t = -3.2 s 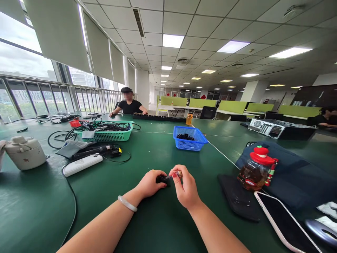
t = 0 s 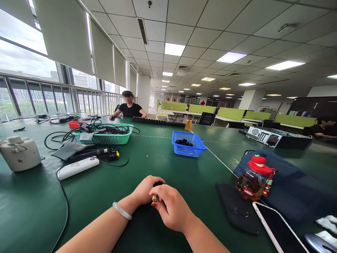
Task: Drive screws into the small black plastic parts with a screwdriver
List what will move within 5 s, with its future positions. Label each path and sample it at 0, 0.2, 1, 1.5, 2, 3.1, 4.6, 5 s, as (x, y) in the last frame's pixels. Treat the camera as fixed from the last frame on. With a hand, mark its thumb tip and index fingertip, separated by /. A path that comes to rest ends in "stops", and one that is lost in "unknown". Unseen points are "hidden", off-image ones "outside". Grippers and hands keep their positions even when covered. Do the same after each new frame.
small screwdriver with brass-colored cap: (155, 197) (158, 194) (156, 200) (162, 207) (157, 211) (178, 183) (155, 212) (158, 207)
right hand: (156, 201)/(150, 198) (157, 197)/(153, 198) (152, 204)/(153, 206) (148, 208)/(161, 213) (143, 213)/(154, 216) (184, 175)/(181, 191) (143, 215)/(153, 220) (147, 207)/(155, 215)

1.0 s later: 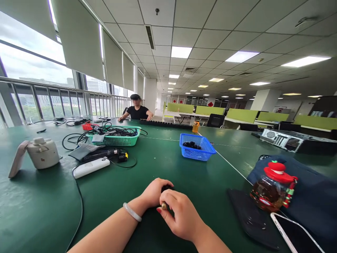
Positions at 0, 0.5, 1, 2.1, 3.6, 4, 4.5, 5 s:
small screwdriver with brass-colored cap: (165, 204) (171, 211) (166, 215) (187, 187) (164, 215) (167, 211) (168, 214) (166, 216)
right hand: (161, 207)/(162, 210) (157, 211)/(170, 217) (152, 216)/(163, 220) (193, 179)/(190, 196) (151, 218)/(161, 224) (156, 210)/(164, 219) (155, 214)/(164, 222) (153, 216)/(163, 222)

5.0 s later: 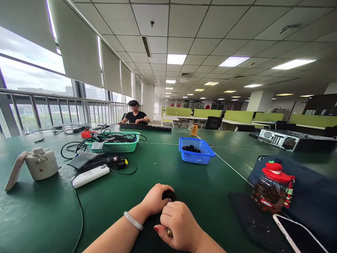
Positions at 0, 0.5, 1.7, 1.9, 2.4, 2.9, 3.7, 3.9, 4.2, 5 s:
small screwdriver with brass-colored cap: (170, 223) (169, 221) (171, 218) stops
right hand: (156, 224)/(166, 231) (156, 218)/(166, 226) (160, 216)/(169, 225) (158, 215)/(168, 223) (159, 216)/(170, 226) stops

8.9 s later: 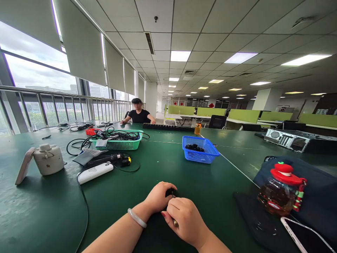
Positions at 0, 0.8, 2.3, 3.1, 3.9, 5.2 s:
right hand: (165, 209)/(173, 222) (166, 207)/(171, 219) (167, 209)/(171, 221) (160, 219)/(169, 224) (167, 213)/(173, 223) (163, 214)/(172, 225)

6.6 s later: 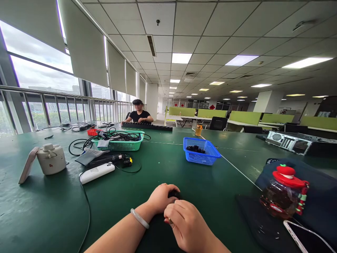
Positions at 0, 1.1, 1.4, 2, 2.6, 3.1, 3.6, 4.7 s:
small screwdriver with brass-colored cap: (170, 218) (171, 204) (169, 208) (177, 198) (190, 188) (202, 185) (188, 188) (183, 189)
left hand: (175, 199)/(179, 193) (174, 199)/(179, 191) (174, 201)/(179, 190) (174, 200)/(181, 190) (177, 200)/(179, 185) (177, 200)/(179, 190) (177, 204)/(180, 195) (176, 207)/(182, 196)
right hand: (174, 216)/(166, 222) (169, 219)/(162, 224) (165, 225)/(159, 229) (174, 209)/(164, 210) (187, 185)/(185, 187) (206, 177)/(206, 179) (186, 185)/(183, 182) (181, 191)/(177, 183)

